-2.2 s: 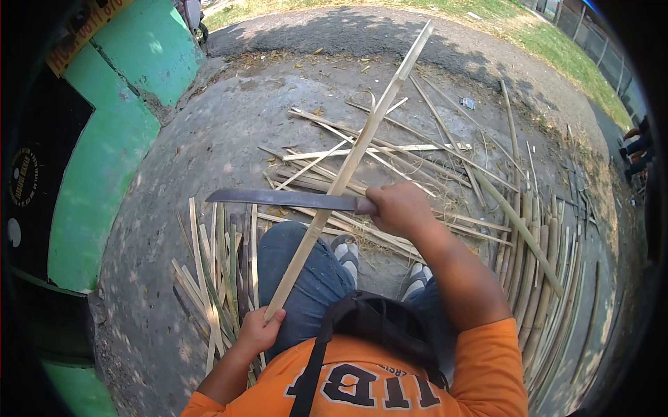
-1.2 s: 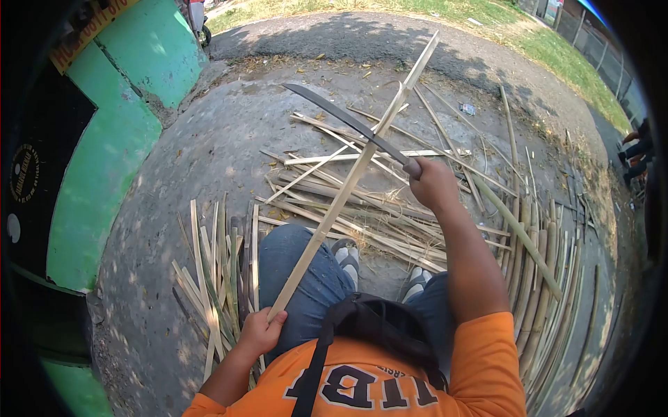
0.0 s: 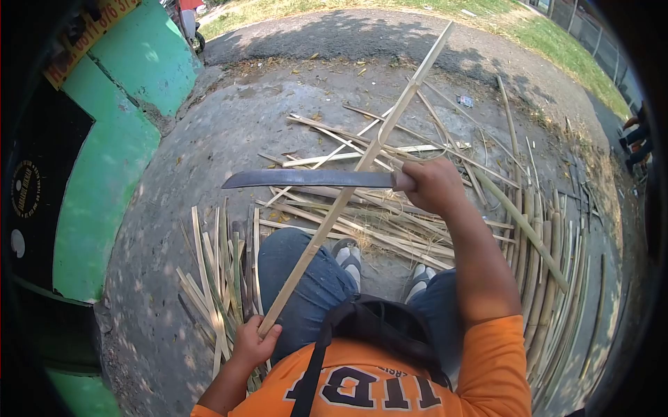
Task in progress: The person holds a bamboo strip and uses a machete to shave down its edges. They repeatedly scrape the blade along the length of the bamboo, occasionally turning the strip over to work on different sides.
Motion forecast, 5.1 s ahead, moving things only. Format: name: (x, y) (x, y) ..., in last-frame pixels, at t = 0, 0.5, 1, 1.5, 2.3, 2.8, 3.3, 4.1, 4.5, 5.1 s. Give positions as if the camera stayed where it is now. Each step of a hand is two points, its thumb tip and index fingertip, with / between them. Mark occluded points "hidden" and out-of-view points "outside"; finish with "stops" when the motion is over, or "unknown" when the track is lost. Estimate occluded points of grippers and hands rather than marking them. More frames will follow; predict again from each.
machete with wooden handle: (329, 178) (328, 192) (312, 221) (330, 166) (332, 156) (367, 136) (371, 128) (371, 111) (364, 123) (369, 127)
right hand: (410, 186)/(410, 178) (403, 190)/(409, 184) (387, 205)/(393, 199) (400, 190)/(405, 185) (405, 182)/(408, 177) (425, 176)/(426, 171) (427, 168)/(428, 165) (422, 163)/(424, 162) (422, 166)/(426, 164) (429, 170)/(430, 166)

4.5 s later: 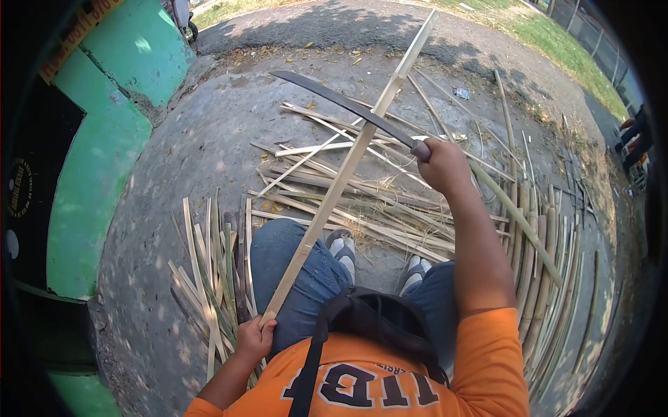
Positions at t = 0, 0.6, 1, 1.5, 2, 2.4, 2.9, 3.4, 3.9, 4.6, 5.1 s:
long flat bamboo strip: (348, 168) (356, 172) (360, 174) (362, 174) (364, 170) (359, 176) (359, 167) stops
machete with wooden handle: (361, 111) (366, 115) (362, 125) (342, 140) (378, 97) (397, 91) (329, 152) (350, 111) (327, 141) (365, 108) (359, 113)
right hand: (420, 157)/(424, 154) (428, 160)/(428, 156) (429, 168)/(428, 163) (412, 176)/(408, 170) (429, 153)/(429, 149) (437, 144)/(441, 142) (411, 166)/(414, 162) (422, 154)/(426, 151) (404, 165)/(408, 161) (425, 150)/(430, 150) (419, 154)/(424, 152)

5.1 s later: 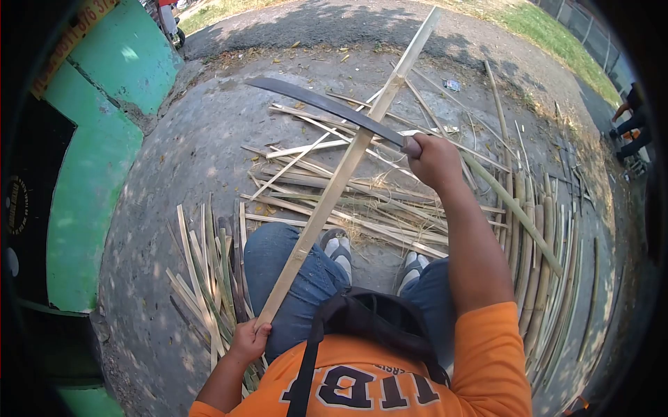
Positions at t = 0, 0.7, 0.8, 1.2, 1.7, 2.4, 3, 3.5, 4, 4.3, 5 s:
machete with wooden handle: (345, 112) (370, 99) (365, 94) (359, 106) (355, 108) (335, 123) (306, 182) (312, 178) (316, 176) (304, 188) (298, 187)
right hand: (409, 150)/(414, 148) (419, 148)/(422, 145) (417, 146)/(422, 144) (423, 148)/(426, 146) (429, 144)/(435, 142) (408, 156)/(412, 153) (392, 181)/(394, 175) (392, 178)/(397, 175) (397, 178)/(401, 175) (385, 187)/(389, 182) (379, 190)/(384, 187)

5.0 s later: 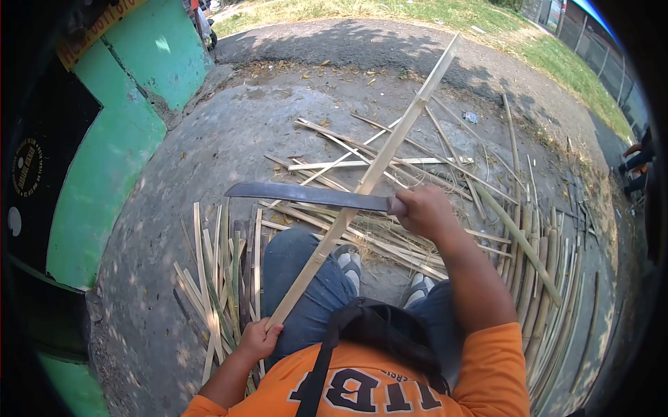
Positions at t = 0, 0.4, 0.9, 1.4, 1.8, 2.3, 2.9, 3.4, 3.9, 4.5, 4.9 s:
long flat bamboo strip: (368, 181) (355, 191) (364, 185) (367, 187) (356, 187) (353, 186) (364, 188) (378, 198) stops
machete with wooden handle: (327, 197) (340, 176) (322, 203) (345, 174) (348, 181) (339, 196) (372, 135) (374, 162) (370, 161) (367, 158) (376, 155)
right hand: (400, 208)/(405, 205) (402, 195)/(409, 195) (393, 207)/(401, 205) (411, 199)/(417, 195) (412, 200)/(415, 197) (392, 220)/(412, 209) (412, 185)/(432, 183) (433, 193)/(442, 189) (434, 196)/(437, 191) (426, 189)/(433, 189) (433, 184)/(441, 186)

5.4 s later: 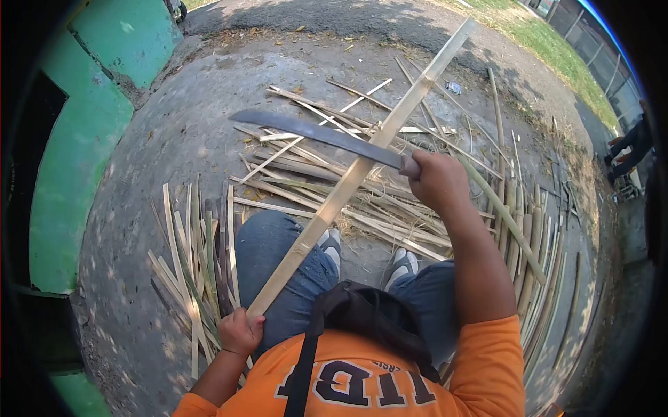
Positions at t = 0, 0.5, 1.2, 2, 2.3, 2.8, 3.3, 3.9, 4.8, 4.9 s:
long flat bamboo strip: (361, 168) (370, 162) (375, 161) (379, 160) (378, 157) (379, 161) (405, 157) (394, 151) (413, 159) (406, 175)
machete with wooden handle: (336, 138) (323, 180) (317, 201) (366, 142) (415, 81) (422, 83) (528, 97) (528, 127) (494, 124) (496, 124)
left hand: (265, 317)/(246, 317) (265, 315)/(247, 317) (265, 316)/(246, 317) (264, 314)/(246, 315) (264, 315)/(246, 316) (265, 315)/(246, 317) (265, 315)/(247, 314) (264, 315)/(245, 312) (259, 317)/(231, 302) (256, 309)/(232, 280)
right hand: (414, 167)/(418, 167) (409, 186)/(415, 183) (405, 192)/(409, 188) (454, 149)/(460, 149) (477, 123)/(481, 124) (487, 125)/(486, 124) (522, 167)/(525, 175) (490, 127)/(484, 128) (443, 149)/(438, 144) (443, 152)/(439, 147)

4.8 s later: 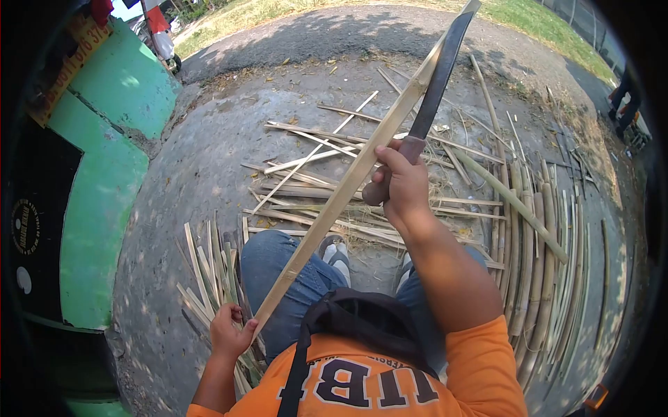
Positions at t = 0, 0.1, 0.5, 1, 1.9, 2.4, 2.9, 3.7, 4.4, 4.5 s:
long flat bamboo strip: (364, 162) (352, 177) (349, 198) (340, 200) (331, 199) (333, 183) (298, 173) (259, 195) (309, 184) (309, 187)
machete with wooden handle: (429, 106) (429, 106) (418, 111) (398, 116) (390, 122) (386, 120) (388, 103) (356, 60) (276, 188) (277, 184)
left hand: (259, 320)/(238, 310) (248, 308)/(234, 289) (113, 289)/(193, 204) (119, 290)/(202, 208) (291, 277)/(296, 243) (317, 285)/(323, 279) (284, 304)/(274, 299) (263, 327)/(251, 321) (285, 323)/(270, 327) (285, 323)/(270, 327)
right hand: (380, 146)/(382, 143) (379, 148)/(382, 145) (373, 156)/(379, 153) (356, 167)/(360, 161) (346, 177)/(352, 169) (336, 184)/(340, 176) (351, 162)/(354, 160) (381, 152)/(394, 156) (355, 197)/(365, 190) (360, 195)/(367, 188)

